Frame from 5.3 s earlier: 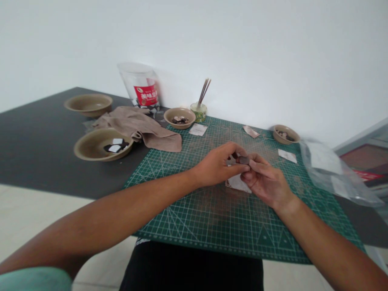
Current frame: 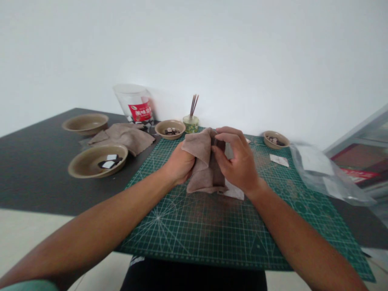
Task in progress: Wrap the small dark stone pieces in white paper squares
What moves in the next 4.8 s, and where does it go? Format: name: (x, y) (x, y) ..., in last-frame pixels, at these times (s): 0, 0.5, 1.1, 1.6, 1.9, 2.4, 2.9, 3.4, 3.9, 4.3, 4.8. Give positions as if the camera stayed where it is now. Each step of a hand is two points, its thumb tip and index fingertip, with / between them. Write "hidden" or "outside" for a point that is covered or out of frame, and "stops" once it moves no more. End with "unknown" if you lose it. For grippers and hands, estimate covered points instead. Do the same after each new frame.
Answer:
small dark stone piece: (219, 145) hidden hidden hidden hidden hidden (221, 148) (222, 146) (223, 144) (224, 142) (229, 142)
brown wiping cloth: (202, 160) (203, 158) (198, 143) (205, 163) (206, 163) (206, 163) (204, 162) (207, 164) (208, 164) (207, 163) (136, 104)
left hand: (210, 142)/(213, 138) (207, 138)/(207, 137) (201, 130)/(214, 139) (212, 147)/(215, 144) (210, 147)/(213, 144) (211, 145)/(212, 144) (211, 148)/(211, 148) (216, 151)/(215, 148) (214, 151)/(211, 148) (210, 148)/(206, 152) (141, 95)/(126, 77)
right hand: (216, 149)/(214, 140) (215, 150)/(210, 136) (228, 132)/(212, 154) (214, 156)/(209, 141) (216, 151)/(213, 139) (214, 151)/(207, 141) (215, 151)/(212, 139) (215, 152)/(207, 141) (216, 155)/(208, 142) (217, 148)/(220, 140) (226, 150)/(225, 142)

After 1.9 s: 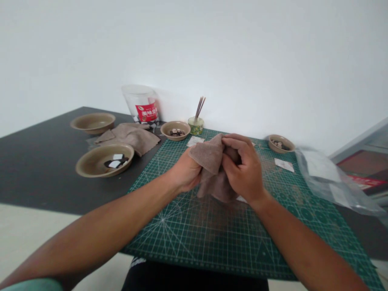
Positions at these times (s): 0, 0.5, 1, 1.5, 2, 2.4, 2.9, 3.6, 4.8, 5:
small dark stone piece: hidden hidden (229, 152) (230, 149) (231, 147) (232, 146) (237, 145) (232, 145) (244, 138) (243, 145)
brown wiping cloth: (213, 166) (212, 166) (210, 164) (213, 167) (214, 166) (212, 165) (146, 105) (147, 135) stops
left hand: (219, 150)/(221, 147) (219, 148)/(219, 147) (219, 151)/(218, 151) (225, 154)/(223, 151) (221, 154)/(218, 151) (218, 151)/(213, 155) (151, 96)/(137, 78) (224, 153)/(228, 143) (227, 174)/(238, 154) (226, 184)/(237, 174)
right hand: (224, 154)/(222, 142) (221, 154)/(215, 144) (222, 154)/(220, 142) (222, 155)/(215, 144) (223, 158)/(216, 145) (225, 151)/(228, 143) (234, 153)/(233, 145) (237, 149)/(232, 142) (249, 138)/(245, 131) (250, 145)/(243, 138)

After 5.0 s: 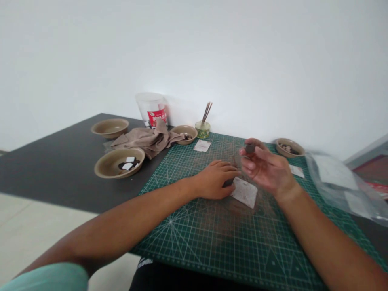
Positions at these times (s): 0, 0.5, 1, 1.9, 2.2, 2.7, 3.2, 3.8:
small dark stone piece: (250, 149) (246, 168) (244, 172) (240, 178) (240, 179) (237, 180) (201, 149) (201, 153)
left hand: (233, 188)/(244, 177) (233, 196)/(230, 189) (233, 174)/(237, 168) (240, 185)/(241, 174) (241, 187)/(240, 175) (242, 188)/(239, 179) (203, 152)/(202, 149) (198, 157)/(198, 150)
right hand: (257, 149)/(249, 142) (252, 169)/(246, 162) (250, 173)/(246, 168) (246, 179)/(243, 173) (246, 180)/(243, 173) (243, 178)/(240, 175) (241, 167)/(235, 174) (242, 167)/(235, 175)

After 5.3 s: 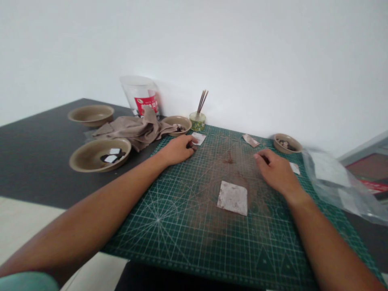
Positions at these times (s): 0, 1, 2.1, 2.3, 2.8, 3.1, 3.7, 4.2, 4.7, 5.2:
small dark stone piece: (192, 145) (230, 170) (229, 184) (227, 187) (232, 184) (232, 182) (228, 179) (231, 194) (232, 178) (235, 191)
left hand: (192, 150)/(196, 144) (230, 174)/(226, 169) (220, 196)/(224, 182) stops
right hand: (254, 156)/(254, 159) (234, 178)/(227, 167) (229, 189)/(224, 190) (228, 191)/(223, 192) (229, 190)/(228, 191) (231, 189)/(229, 191) (232, 186)/(229, 188) (230, 195)/(229, 199) (234, 183)/(233, 187) (234, 193)/(231, 196)

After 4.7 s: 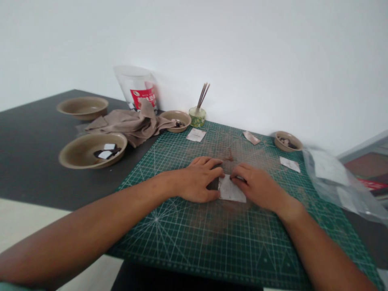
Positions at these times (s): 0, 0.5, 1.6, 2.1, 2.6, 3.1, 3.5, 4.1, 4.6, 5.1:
small dark stone piece: (234, 177) (237, 190) (235, 195) (233, 175) (237, 192) (230, 178) (236, 178) (242, 180) (241, 183) (235, 187)
right hand: (237, 182)/(235, 186) (236, 192)/(233, 195) (235, 194)/(233, 198) (236, 181)/(234, 183) (235, 193)/(234, 196) (234, 185)/(232, 186) (238, 184)/(237, 187) (248, 180)/(243, 176) (245, 187)/(234, 186) (238, 190)/(233, 194)

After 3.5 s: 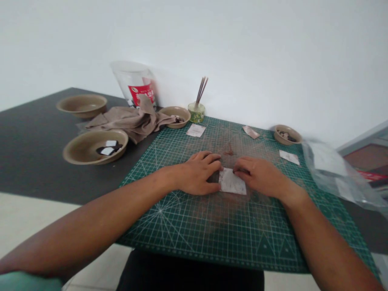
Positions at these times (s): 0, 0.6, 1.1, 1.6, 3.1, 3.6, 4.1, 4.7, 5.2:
small dark stone piece: (236, 171) (242, 173) (241, 176) (235, 180) (228, 175) (229, 179) (237, 185) (252, 161) hidden
left hand: (221, 189)/(223, 172) (221, 190)/(223, 172) (221, 190)/(222, 173) (221, 189)/(222, 173) (221, 190)/(224, 172) (221, 189)/(223, 173) (221, 189)/(224, 168) (226, 188)/(235, 167) (229, 191)/(231, 167)
right hand: (238, 177)/(237, 179) (248, 172)/(243, 169) (245, 179)/(234, 179) (238, 182)/(234, 186) (232, 180)/(232, 181) (228, 183)/(229, 187) (237, 188)/(237, 190) (252, 161)/(256, 159) (249, 180)/(241, 169)

